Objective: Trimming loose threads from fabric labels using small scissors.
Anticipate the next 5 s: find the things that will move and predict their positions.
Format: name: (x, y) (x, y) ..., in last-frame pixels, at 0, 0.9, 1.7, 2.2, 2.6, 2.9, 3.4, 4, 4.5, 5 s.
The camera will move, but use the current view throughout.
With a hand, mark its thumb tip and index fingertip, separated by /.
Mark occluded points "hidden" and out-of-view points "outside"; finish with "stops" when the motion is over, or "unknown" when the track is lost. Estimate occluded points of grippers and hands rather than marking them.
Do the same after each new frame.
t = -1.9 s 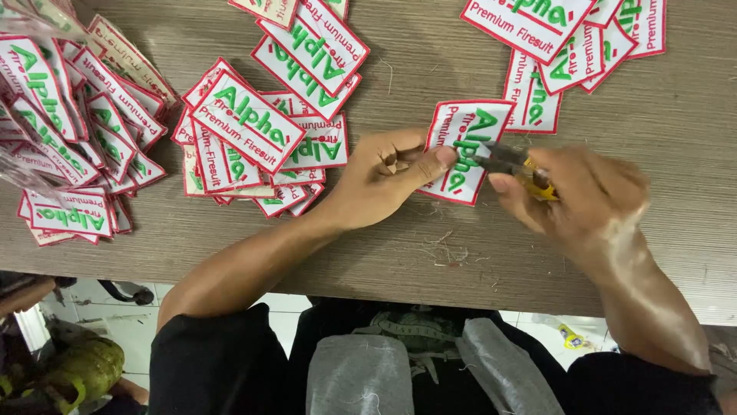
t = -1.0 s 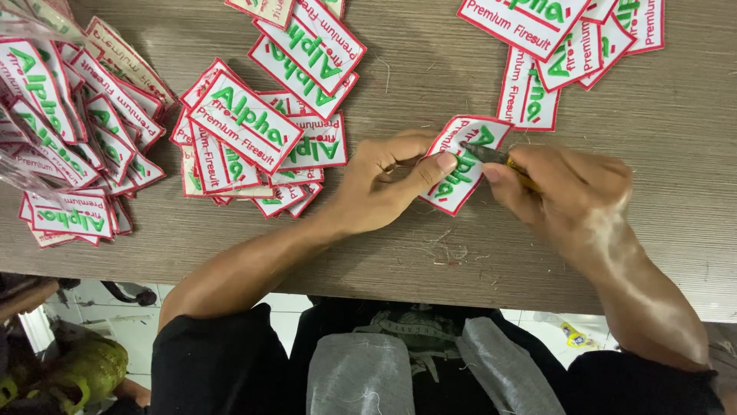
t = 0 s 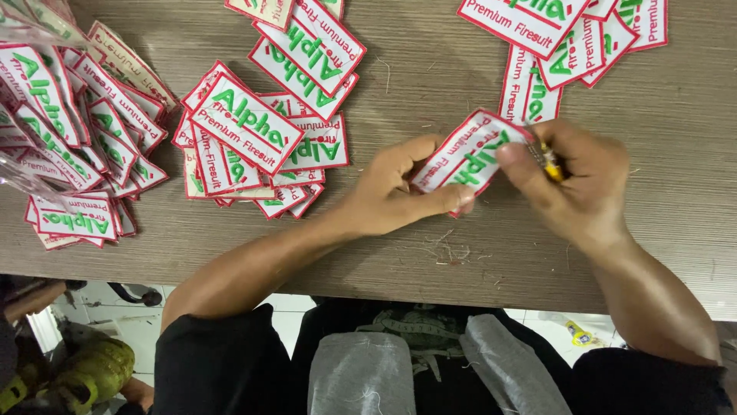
yellow-handled thread snips: (546, 158) (596, 137) (576, 139) (511, 162) (509, 159) (505, 163) (498, 162) (503, 169) (551, 146) (590, 116)
red-bordered Alpha fabric label: (472, 159) (507, 139) (491, 143) (460, 125) (459, 128) (461, 137) (459, 135) (462, 140) (467, 135) (474, 136)
left hand: (470, 198)/(470, 178) (467, 191)/(476, 164) (463, 186)/(474, 146) (446, 147)/(450, 150) (448, 150)/(435, 172) (450, 154)/(413, 180) (447, 149)/(409, 178) (452, 158)/(420, 184) (442, 132)/(457, 134) (452, 162)/(459, 134)
right hand: (508, 148)/(518, 158) (551, 123)/(581, 173) (536, 132)/(556, 173) (484, 171)/(525, 159) (481, 162)/(521, 154) (480, 168)/(518, 156) (479, 168)/(510, 164) (480, 167)/(506, 173) (520, 139)/(535, 166) (552, 124)/(524, 118)

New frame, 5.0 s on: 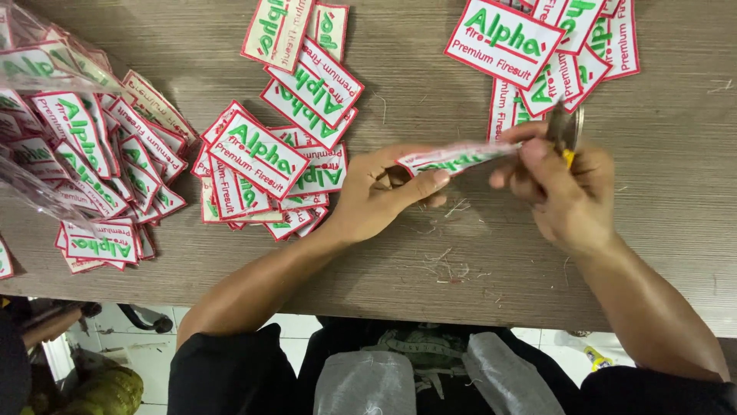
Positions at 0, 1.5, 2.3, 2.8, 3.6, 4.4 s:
yellow-handled thread snips: (564, 136) (535, 177) (516, 163) (530, 169) (582, 152) (600, 158)
red-bordered Alpha fabric label: (461, 157) (458, 168) (450, 166) (462, 145) (499, 135) (555, 37)
red-bordered Alpha fabric label: (278, 29) (278, 29) (278, 29) (278, 29) (278, 29) (301, 12)
left hand: (442, 180)/(448, 155) (447, 177)/(456, 160) (436, 171)/(450, 162) (413, 141)/(414, 132) (347, 110)/(372, 110) (283, 33)/(265, 22)
right hand: (531, 145)/(506, 139) (504, 180)/(511, 138) (500, 189)/(529, 155) (493, 159)/(504, 171) (546, 140)/(543, 155) (571, 147)/(531, 138)

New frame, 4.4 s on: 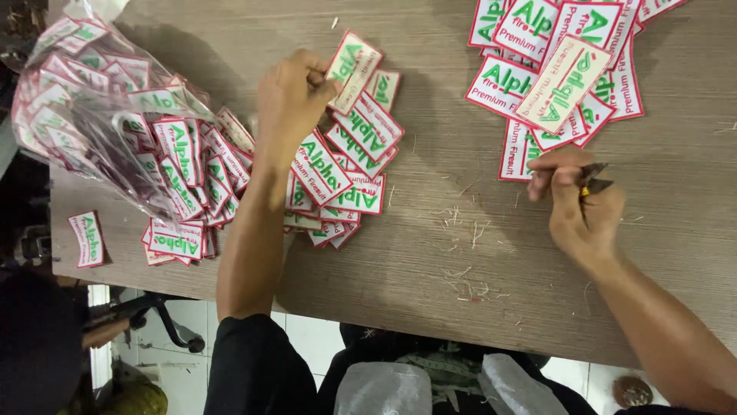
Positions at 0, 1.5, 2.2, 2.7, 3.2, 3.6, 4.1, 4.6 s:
yellow-handled thread snips: (591, 182) (521, 200) (514, 187) (506, 191) (495, 191) (505, 197) (511, 198) (499, 214)
red-bordered Alpha fabric label: (352, 71) (465, 226) (448, 209) (447, 209) (450, 214) (457, 219) (453, 210) (448, 215)
left hand: (337, 85)/(326, 78) (467, 212)/(478, 200) (449, 191)/(461, 174) (448, 194)/(462, 175) (450, 198)/(465, 178) (461, 205)/(469, 192) (447, 192)/(459, 189) (451, 196)/(465, 195)
right hand: (563, 171)/(533, 167) (482, 202)/(483, 194) (496, 192)/(520, 177) (488, 197)/(506, 183) (482, 196)/(505, 191) (473, 187)/(488, 184) (488, 199)/(515, 189) (485, 220)/(511, 206)

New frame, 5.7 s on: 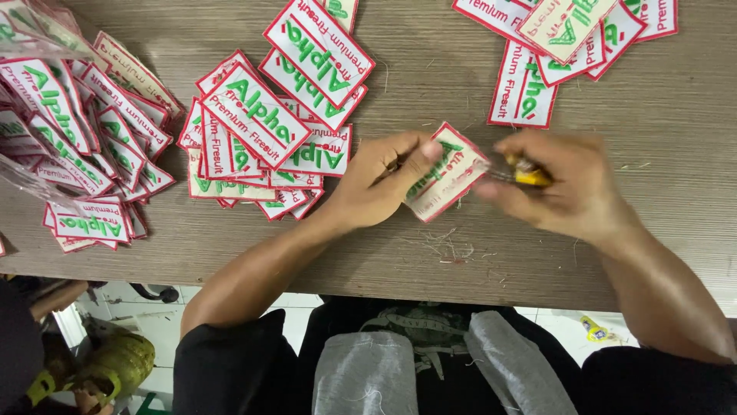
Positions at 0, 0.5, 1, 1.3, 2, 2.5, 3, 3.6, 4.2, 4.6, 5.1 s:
yellow-handled thread snips: (522, 174) (510, 178) (520, 170) (513, 173) (507, 159) (540, 158) (524, 162) (534, 160) (577, 112) (570, 128) (550, 156)
red-bordered Alpha fabric label: (446, 172) (443, 169) (451, 182) (447, 189) (438, 167) (466, 168) (452, 175) (454, 181) (486, 133) (477, 133) (474, 141)
left hand: (436, 149)/(444, 169) (376, 99)/(384, 67) (431, 144)/(439, 106) (432, 175)/(452, 165) (424, 145)/(425, 166) (349, 132)/(389, 150) (439, 165)/(455, 149) (444, 169)/(457, 151) (394, 136)/(439, 137) (422, 146)/(426, 122) (437, 158)/(448, 142)
right hand: (478, 192)/(494, 161) (476, 179)/(511, 193) (490, 178)/(522, 198) (484, 182)/(513, 201) (487, 159)/(523, 159) (499, 158)/(529, 185) (496, 161)/(504, 163) (507, 170)/(514, 161) (540, 120)/(547, 121) (536, 142)/(530, 130) (534, 170)/(547, 137)

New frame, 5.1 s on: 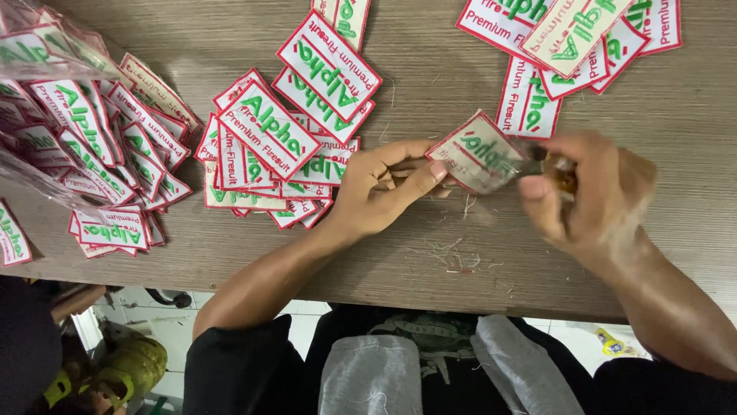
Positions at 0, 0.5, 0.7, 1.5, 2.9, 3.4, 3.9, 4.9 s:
yellow-handled thread snips: (553, 168) (512, 162) (523, 168) (545, 155) hidden (549, 161) (518, 161) (516, 164)
red-bordered Alpha fabric label: (478, 153) (480, 162) (480, 159) (484, 166) (462, 201) (467, 183) (472, 148) (474, 142)
left hand: (441, 171)/(453, 154) (449, 181)/(467, 158) (447, 177)/(462, 156) (447, 176)/(457, 159) (444, 174)/(450, 110) (442, 179)/(469, 153) (446, 176)/(457, 144) (450, 185)/(463, 145)
right hand: (536, 183)/(550, 149) (483, 173)/(529, 149) (501, 167)/(529, 154) (507, 153)/(522, 161) (510, 160)/(555, 195) (501, 162)/(516, 184) (491, 168)/(537, 151) (485, 175)/(530, 153)

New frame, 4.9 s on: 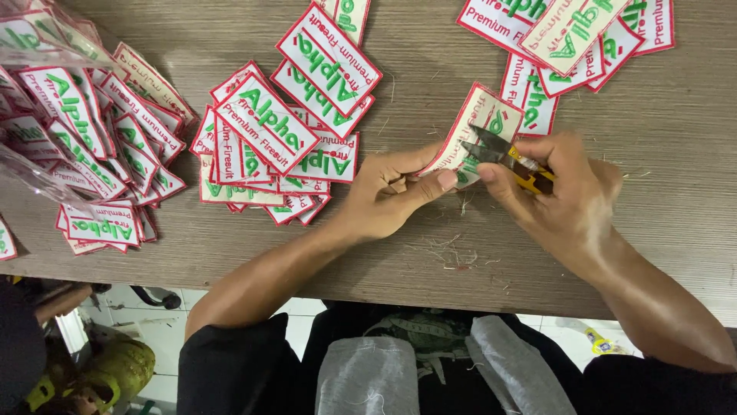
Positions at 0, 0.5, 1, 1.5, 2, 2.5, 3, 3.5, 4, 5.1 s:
yellow-handled thread snips: (515, 161) (534, 171) (514, 167) (503, 193) (530, 162) (517, 167) (524, 167) (527, 170) (604, 133) (562, 143)
red-bordered Alpha fabric label: (474, 138) (480, 139) (475, 141) (497, 158) (478, 149) (474, 152) (474, 158) (476, 165) (487, 171) (470, 181)
left hand: (451, 180)/(464, 142) (453, 174)/(465, 131) (451, 173)/(463, 145) (461, 193)/(477, 164) (450, 177)/(462, 144) (449, 179)/(466, 143) (449, 181)/(465, 144) (451, 184)/(470, 149) (453, 189)/(471, 156) (453, 184)/(457, 165)
right hand: (484, 172)/(528, 150) (498, 184)/(536, 156) (490, 171)/(518, 165) (488, 169)/(486, 156) (519, 165)/(529, 160) (491, 178)/(521, 160) (495, 170)/(534, 167) (494, 176)/(535, 177) (566, 108)/(555, 114) (538, 156)/(559, 121)

